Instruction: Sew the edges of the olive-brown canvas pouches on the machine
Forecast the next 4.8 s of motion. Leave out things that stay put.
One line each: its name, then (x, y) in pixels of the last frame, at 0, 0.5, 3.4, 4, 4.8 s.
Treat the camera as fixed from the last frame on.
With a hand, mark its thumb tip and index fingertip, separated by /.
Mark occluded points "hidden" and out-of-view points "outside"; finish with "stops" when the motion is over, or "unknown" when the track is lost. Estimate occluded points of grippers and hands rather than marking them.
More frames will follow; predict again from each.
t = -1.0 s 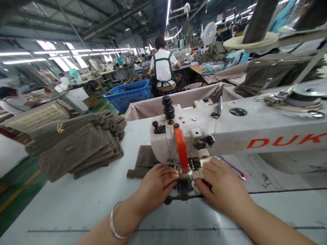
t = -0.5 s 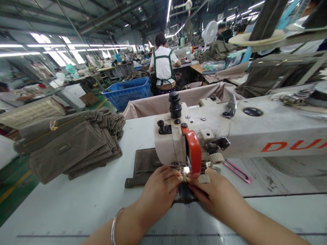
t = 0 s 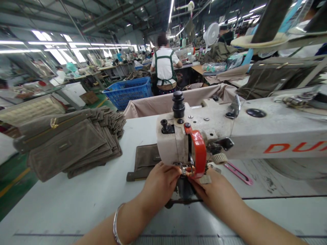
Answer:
olive-brown canvas pouch: (62, 145) (62, 145) (118, 178) (168, 224) outside
left hand: (178, 174)/(184, 175) (178, 173)/(184, 172) outside/(97, 238) (172, 227)/(172, 223) outside
right hand: (195, 178)/(186, 176) (194, 178)/(186, 175) (194, 212)/(185, 198) (193, 235)/(193, 224) outside

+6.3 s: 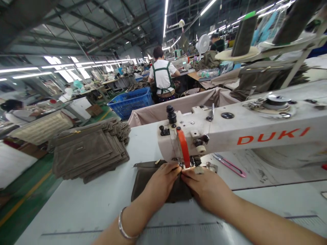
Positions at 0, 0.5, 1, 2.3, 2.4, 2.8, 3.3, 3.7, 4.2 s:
olive-brown canvas pouch: (162, 184) (162, 183) (161, 183) (158, 179) (158, 179) (158, 180) (156, 175) (159, 174) (159, 173)
left hand: (176, 178)/(184, 170) (178, 178)/(185, 172) (178, 177)/(186, 171) (171, 195)/(186, 179) (173, 189)/(184, 177) (178, 189)/(189, 181) (181, 186)/(189, 178) (182, 193)/(189, 189) (182, 191)/(190, 187)
right hand: (191, 183)/(181, 177) (191, 184)/(182, 179) (193, 186)/(182, 180) (210, 176)/(200, 174) (205, 171)/(199, 170) (199, 203)/(196, 208) (199, 199)/(189, 200) (207, 191)/(197, 198) (202, 192)/(191, 194)

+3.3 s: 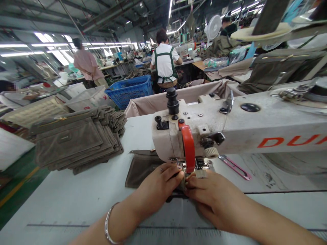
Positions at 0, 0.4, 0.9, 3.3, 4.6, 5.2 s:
olive-brown canvas pouch: (151, 171) (154, 172) (153, 170) (150, 163) stops
pink thread snips: (235, 167) (235, 167) (235, 167) (231, 169) (212, 167) hidden
left hand: (177, 185)/(187, 177) (178, 194)/(186, 190) (179, 191)/(187, 188) (175, 178)/(182, 175) (180, 176)/(184, 177) (179, 177)/(184, 177)
right hand: (196, 201)/(185, 202) (207, 193)/(195, 201) (200, 193)/(187, 195) (227, 161)/(231, 173) (198, 172)/(190, 174) (201, 174)/(194, 176)

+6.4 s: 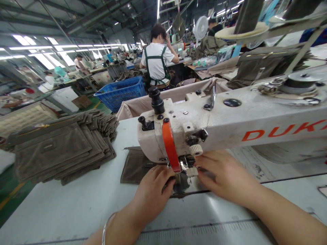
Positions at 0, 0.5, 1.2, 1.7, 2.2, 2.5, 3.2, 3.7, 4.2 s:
olive-brown canvas pouch: (144, 166) (144, 167) (144, 168) (143, 167) (143, 163) (144, 157) (142, 155) (146, 207) (150, 218)
pink thread snips: (211, 159) (217, 156) stops
left hand: (171, 179)/(175, 178) (176, 183)/(181, 181) (176, 183)/(182, 183) (175, 182)/(181, 183) (175, 178)/(180, 180) (171, 171)/(176, 171) (169, 166)/(171, 166) (167, 173)/(175, 169) (165, 179)/(179, 175)
right hand: (198, 171)/(194, 168) (191, 187)/(183, 190) (193, 188)/(183, 190) (191, 190)/(186, 193) (191, 188)/(179, 184) (189, 180)/(183, 180) (188, 179)/(186, 182) (188, 180)/(187, 182) (186, 186)/(175, 179)

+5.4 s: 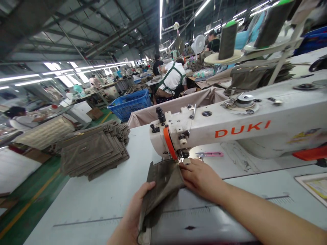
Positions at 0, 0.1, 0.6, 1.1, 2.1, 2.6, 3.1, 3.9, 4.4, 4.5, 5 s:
olive-brown canvas pouch: (162, 191) (167, 190) (168, 193) (168, 192) (169, 188) (169, 189) (167, 188) (167, 184) stops
pink thread snips: (211, 154) (211, 154) (211, 154) (211, 154) (211, 154) (211, 154) (211, 154) (223, 160) (196, 201) (195, 203) (193, 205)
right hand: (181, 180)/(177, 175) (182, 183)/(181, 182) (196, 239)/(194, 241) (187, 214)/(178, 193) (203, 228)/(197, 232) (205, 226)/(200, 227) (214, 186)/(202, 176) (223, 162)/(225, 163) (200, 204)/(199, 214) (199, 205)/(197, 214) (201, 209)/(198, 217)

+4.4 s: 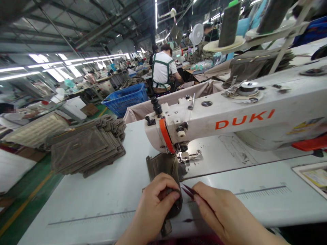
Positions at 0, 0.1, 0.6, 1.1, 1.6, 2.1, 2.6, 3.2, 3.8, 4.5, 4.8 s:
olive-brown canvas pouch: (165, 178) (164, 178) (165, 178) (164, 178) (163, 177) (166, 182) (166, 183) (165, 182) (162, 166) (156, 154) (153, 149)
pink thread snips: (194, 195) (193, 197) (192, 199) (190, 196) (210, 194) (230, 166) stops
left hand: (176, 192)/(180, 193) (176, 193)/(180, 194) (177, 193)/(181, 195) (179, 195)/(184, 196) (176, 193)/(183, 199) (177, 207)/(185, 203) (180, 215)/(190, 211) (181, 211)/(191, 214) (176, 188)/(185, 186) (171, 165)/(178, 164) (170, 160)/(175, 159)
right hand: (198, 198)/(197, 207) (197, 198)/(196, 207) (199, 202)/(196, 210) (199, 201)/(197, 208) (211, 194)/(210, 200) (200, 217)/(192, 214) (200, 222)/(192, 224) (196, 218)/(188, 214) (193, 195)/(182, 192) (187, 171)/(178, 167) (185, 171)/(178, 167)

